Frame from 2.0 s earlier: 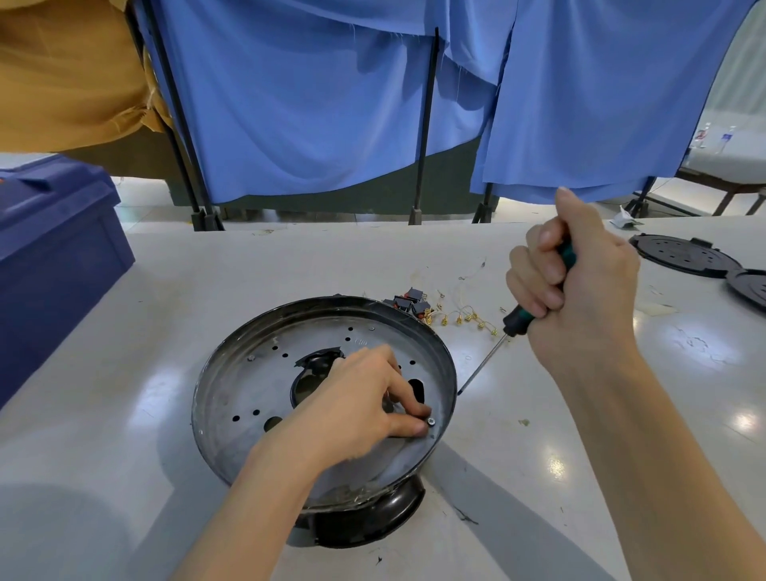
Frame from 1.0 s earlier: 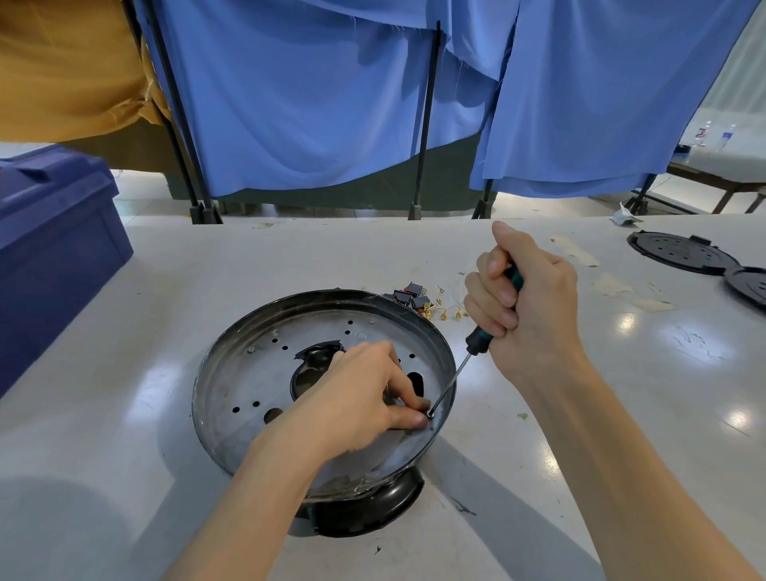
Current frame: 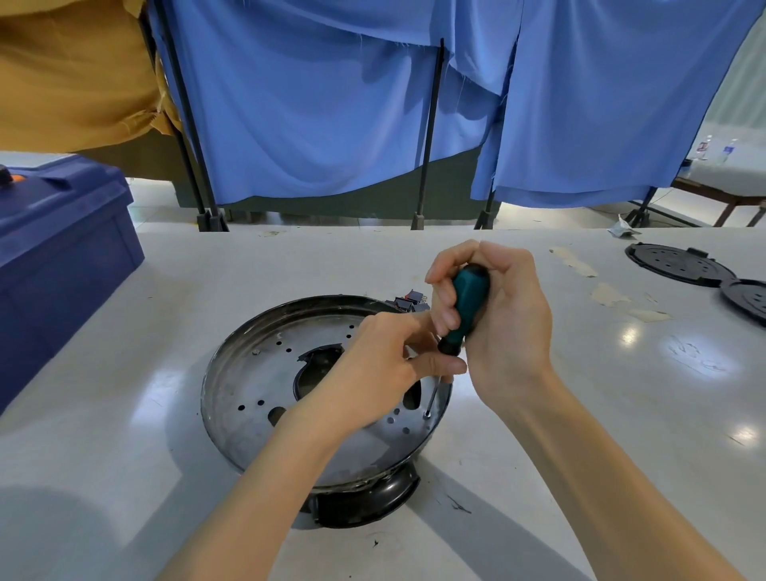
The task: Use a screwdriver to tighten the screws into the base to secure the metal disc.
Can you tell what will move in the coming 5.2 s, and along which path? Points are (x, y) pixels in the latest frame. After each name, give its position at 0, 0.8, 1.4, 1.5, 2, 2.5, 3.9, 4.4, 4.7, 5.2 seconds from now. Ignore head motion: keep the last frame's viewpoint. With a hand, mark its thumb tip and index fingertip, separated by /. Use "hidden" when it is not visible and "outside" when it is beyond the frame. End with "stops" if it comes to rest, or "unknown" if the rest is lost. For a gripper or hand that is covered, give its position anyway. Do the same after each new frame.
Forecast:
teal-handled screwdriver: (455, 333) (441, 335) (442, 336) (429, 335) (425, 336) (424, 333) (434, 335) (431, 332) stops
left hand: (465, 364)/(459, 354) (453, 356)/(460, 342) (435, 364)/(455, 361) (422, 360)/(447, 360) (431, 356)/(452, 353) (438, 346)/(456, 342) (444, 361)/(464, 345) (437, 350)/(451, 333) (431, 345)/(453, 348) (418, 347)/(443, 337)
right hand: (468, 256)/(432, 286) (440, 315)/(433, 276) (418, 306)/(419, 272) (423, 310)/(409, 272) (426, 297)/(408, 273) (419, 285)/(408, 260) (418, 292)/(406, 269) (414, 289)/(418, 267) (422, 280)/(420, 252) (423, 286)/(414, 256)

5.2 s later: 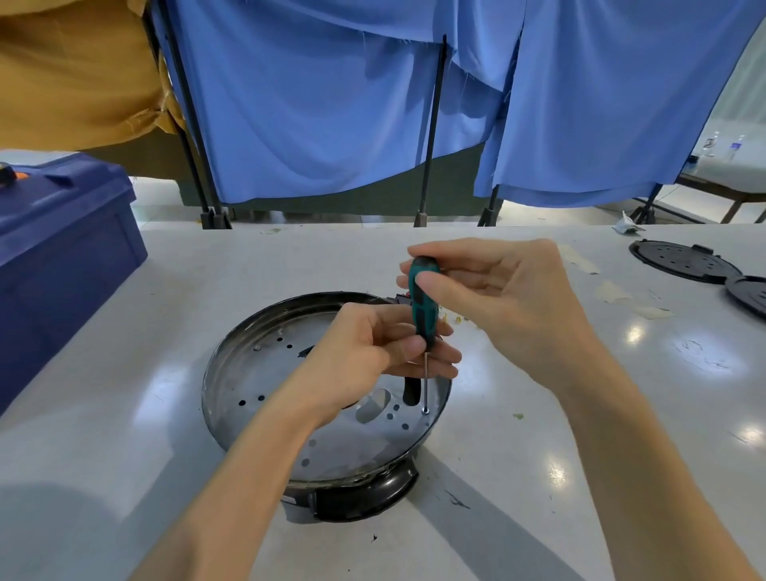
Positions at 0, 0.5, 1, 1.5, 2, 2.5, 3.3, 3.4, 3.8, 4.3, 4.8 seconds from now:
teal-handled screwdriver: (425, 323) (437, 328) (441, 325) (444, 324) (446, 330) (441, 328) (455, 328) (447, 326) (442, 331) (431, 330) (437, 327)
left hand: (417, 341)/(442, 332) (435, 342)/(460, 343) (445, 344)/(457, 332) (448, 349)/(456, 339) (455, 351)/(470, 338) (451, 343)/(464, 330) (448, 340)/(470, 343) (442, 340)/(466, 348) (455, 353)/(464, 339) (435, 351)/(453, 338) (435, 346)/(456, 347)
right hand: (421, 279)/(413, 249) (423, 272)/(410, 260) (420, 287)/(425, 271) (432, 272)/(437, 261) (421, 282)/(430, 269) (425, 282)/(437, 284) (436, 260)/(452, 282) (435, 271)/(426, 264) (423, 282)/(430, 285) (414, 294)/(414, 278) (433, 285)/(417, 256)

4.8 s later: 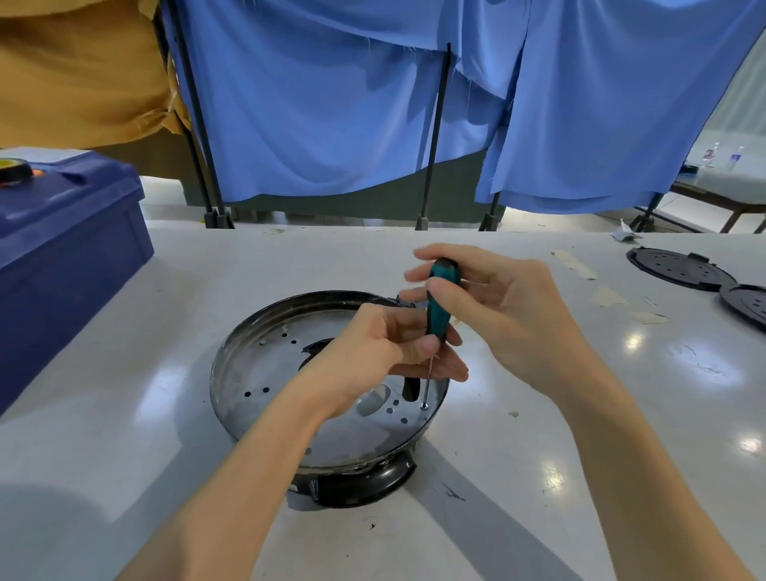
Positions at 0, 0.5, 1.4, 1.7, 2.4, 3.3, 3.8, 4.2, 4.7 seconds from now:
teal-handled screwdriver: (437, 323) (456, 327) (420, 329) (454, 323) hidden (495, 389) (505, 402) (499, 396) (484, 421)
round black base with metal disc: (330, 389) (330, 389) (330, 389) (330, 389) (330, 389) (348, 374) (352, 376) (339, 363) (331, 346)
left hand: (434, 343)/(454, 344) (455, 345)/(479, 344) (423, 355)/(446, 357) (448, 345)/(468, 339) (424, 397)/(411, 395) (464, 434)/(433, 395) (447, 421)/(426, 401) (433, 386)/(417, 387) (425, 356)/(396, 365)
right hand: (434, 283)/(419, 256) (446, 278)/(464, 284) (389, 280)/(390, 284) (434, 274)/(444, 263) (425, 336)/(439, 348) (456, 346)/(468, 354) (451, 358)/(467, 366) (444, 316)/(439, 354) (432, 364)/(428, 378)

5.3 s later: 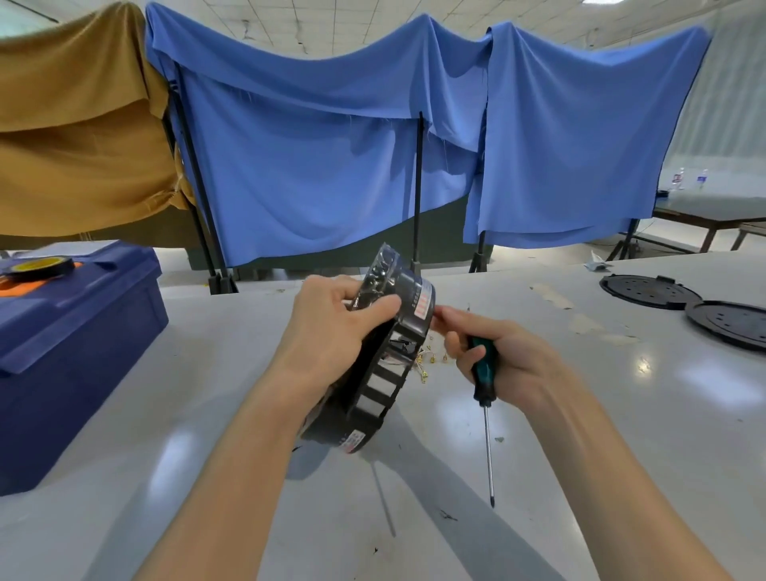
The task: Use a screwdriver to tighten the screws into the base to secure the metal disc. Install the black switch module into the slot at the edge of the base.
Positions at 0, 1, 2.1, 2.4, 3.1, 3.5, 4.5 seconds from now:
teal-handled screwdriver: (485, 393) (506, 414) (503, 399) (484, 395) (479, 367) (483, 349) hidden
round black base with metal disc: (369, 350) (378, 384) (373, 459) (369, 464) (367, 453) (367, 454) (361, 459)
left hand: (401, 294)/(399, 311) (312, 335)/(334, 340) (323, 373)/(328, 373) (319, 377)/(335, 371) (320, 368)/(338, 358) (318, 370)/(336, 357) (332, 348)/(333, 352)
right hand: (440, 323)/(427, 317) (467, 377)/(473, 387) (436, 352)/(449, 375) (423, 378)/(452, 393) (475, 336)/(466, 329) (500, 328)/(505, 327) (373, 352)/(370, 352)

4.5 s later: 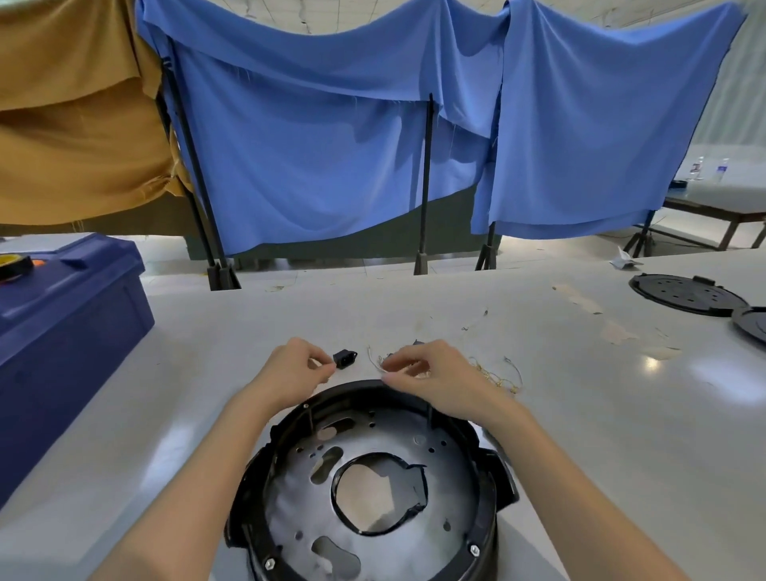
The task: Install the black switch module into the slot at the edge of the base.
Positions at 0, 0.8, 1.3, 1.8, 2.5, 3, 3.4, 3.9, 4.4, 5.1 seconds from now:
small black switch module: (345, 358) (341, 343) (380, 369) (437, 407) (453, 408) (458, 412) (465, 436) (471, 447) (472, 450) (474, 457)
left hand: (334, 363)/(336, 367) (345, 346)/(351, 338) (452, 395)/(433, 393) (475, 434)/(443, 415) (470, 422)/(456, 415) (482, 436)/(471, 377) (491, 447)/(487, 417) (487, 460)/(491, 428) (480, 463)/(487, 434) (479, 464)/(481, 436)
right hand: (383, 373)/(379, 370) (372, 373)/(380, 393) (421, 373)/(417, 378) (442, 391)/(438, 393) (461, 405)/(443, 396) (470, 415)/(452, 392) (471, 418)/(462, 416) (473, 442)/(470, 430) (466, 436)/(475, 437) (465, 442)/(481, 445)

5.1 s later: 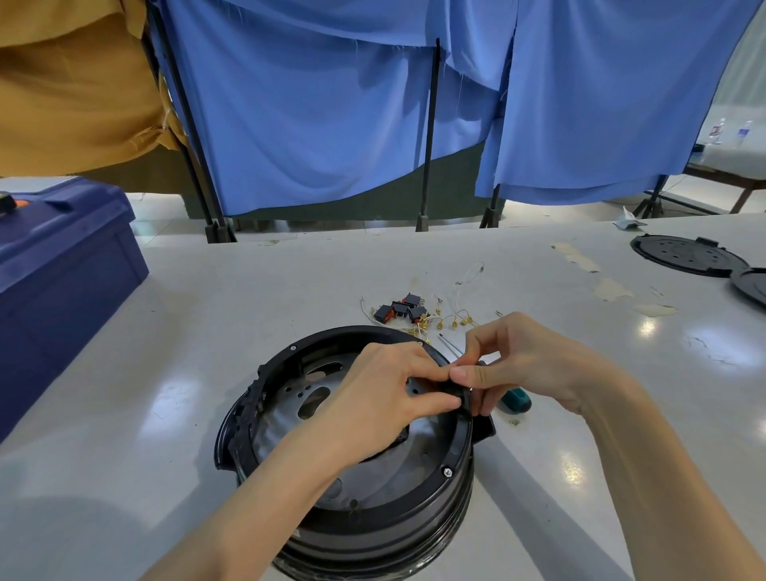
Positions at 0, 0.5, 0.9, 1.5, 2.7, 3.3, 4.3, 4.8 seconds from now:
left hand: (459, 396)/(463, 372) (462, 393)/(462, 365) (469, 394)/(472, 378) (444, 384)/(457, 341) (460, 386)/(449, 366) (464, 379)/(453, 378) (457, 376)/(451, 381) (456, 377)/(450, 383)
right hand: (446, 375)/(462, 380) (456, 362)/(456, 375) (462, 369)/(460, 374) (463, 381)/(461, 383) (464, 385)/(467, 385) (463, 378)/(463, 379) (459, 373)/(443, 363) (462, 373)/(446, 369)

